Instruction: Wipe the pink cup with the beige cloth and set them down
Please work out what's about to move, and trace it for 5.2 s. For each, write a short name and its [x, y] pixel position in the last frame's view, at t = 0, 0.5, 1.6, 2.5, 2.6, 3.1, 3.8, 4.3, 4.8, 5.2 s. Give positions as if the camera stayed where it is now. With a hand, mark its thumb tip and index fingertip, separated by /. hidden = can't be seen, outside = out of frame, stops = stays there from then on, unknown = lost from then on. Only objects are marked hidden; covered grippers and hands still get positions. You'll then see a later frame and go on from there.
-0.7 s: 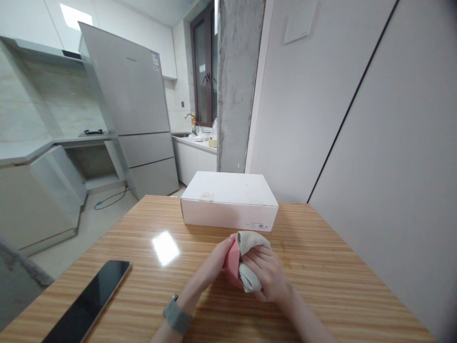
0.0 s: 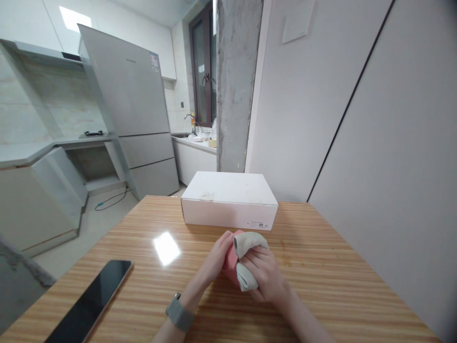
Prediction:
pink faceted cup: [231, 259] [232, 259] [230, 264] [235, 258] [239, 254] [231, 263] [232, 266] [233, 260] [240, 252] [236, 252]
beige cloth: [248, 257] [253, 259] [247, 265] [253, 259] [257, 254] [248, 264] [249, 264] [252, 260] [258, 252] [254, 254]
left hand: [236, 234]/[238, 244] [230, 232]/[239, 243] [236, 237]/[238, 244] [236, 235]/[245, 242] [239, 239]/[246, 240] [236, 235]/[236, 245] [238, 235]/[247, 241] [233, 233]/[244, 243] [238, 237]/[247, 238] [240, 236]/[240, 247]
right hand: [243, 281]/[232, 266] [248, 286]/[235, 265] [244, 291]/[231, 269] [251, 283]/[237, 261] [253, 273]/[242, 260] [245, 290]/[233, 270] [247, 290]/[234, 269] [249, 284]/[237, 266] [255, 272]/[242, 259] [249, 274]/[238, 256]

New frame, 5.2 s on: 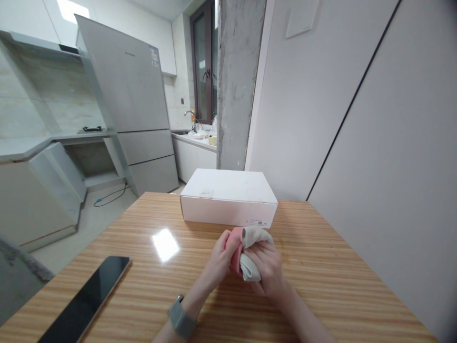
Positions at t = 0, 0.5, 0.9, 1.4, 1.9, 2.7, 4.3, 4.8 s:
pink faceted cup: [235, 250] [233, 238] [238, 255] [240, 241] [242, 249] [243, 250] [243, 249] [246, 257]
beige cloth: [253, 252] [257, 245] [260, 241] [261, 242] [261, 240] stops
left hand: [239, 234]/[239, 244] [218, 220]/[230, 223] [226, 226]/[241, 232] [228, 226]/[237, 227] [232, 230]/[242, 236] [232, 230]/[241, 237] [232, 231]/[234, 245] [233, 232]/[238, 246]

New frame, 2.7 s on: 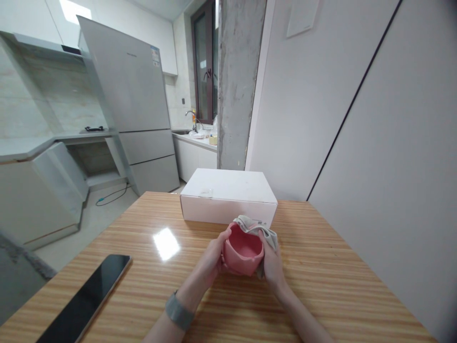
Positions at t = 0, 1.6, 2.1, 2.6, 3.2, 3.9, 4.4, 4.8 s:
left hand: [231, 230]/[240, 236] [232, 231]/[233, 244] [232, 232]/[237, 245] [231, 230]/[239, 236] [232, 231]/[241, 234] [233, 232]/[242, 233] [232, 233]/[236, 239] [230, 230]/[244, 242]

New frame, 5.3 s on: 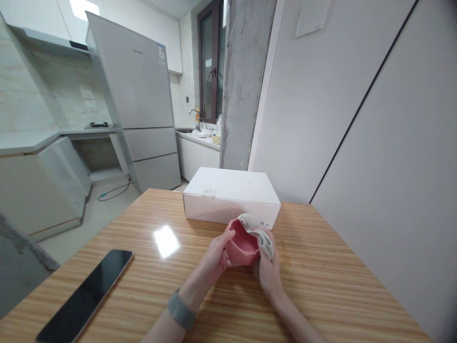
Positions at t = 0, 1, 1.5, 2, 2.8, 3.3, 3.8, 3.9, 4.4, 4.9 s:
pink faceted cup: [241, 244] [242, 242] [245, 247] [247, 245] [240, 236] [249, 234] [240, 237] [243, 238] stops
beige cloth: [261, 236] [264, 235] [263, 235] [268, 237] [266, 241] [270, 241] [265, 239] [268, 240] stops
left hand: [236, 232]/[243, 232] [232, 230]/[243, 230] [236, 231]/[242, 235] [257, 269]/[237, 219] [242, 238]/[230, 228] [235, 232]/[240, 226] [242, 239]/[224, 220] [237, 233]/[227, 220] [240, 234]/[239, 228] [229, 227]/[227, 221]
right hand: [258, 240]/[254, 230] [261, 238]/[259, 226] [261, 237]/[255, 229] [269, 231]/[263, 229] [260, 242]/[258, 234] [274, 229]/[262, 221] [265, 234]/[261, 227] [267, 232]/[262, 227] [269, 229]/[261, 224] [267, 235]/[264, 229]

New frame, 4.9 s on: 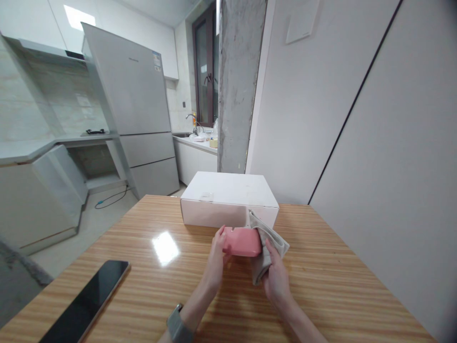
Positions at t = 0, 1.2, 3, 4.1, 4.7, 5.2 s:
left hand: [227, 232]/[226, 225] [235, 239]/[237, 231] [234, 241]/[242, 236] [242, 246]/[230, 228] [235, 238]/[240, 231] [238, 240]/[226, 223]

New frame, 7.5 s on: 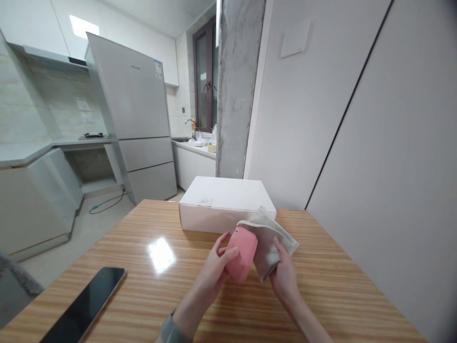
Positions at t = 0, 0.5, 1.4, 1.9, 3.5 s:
beige cloth: [268, 241] [264, 244] [259, 253] [263, 250] [264, 245]
left hand: [236, 246]/[230, 231] [232, 242]/[246, 245] [234, 243]/[230, 236] [239, 244]/[230, 239] unknown
right hand: [273, 236]/[267, 233] [261, 243]/[252, 238] [254, 247]/[246, 241] [258, 240]/[248, 237] [262, 237]/[253, 235]

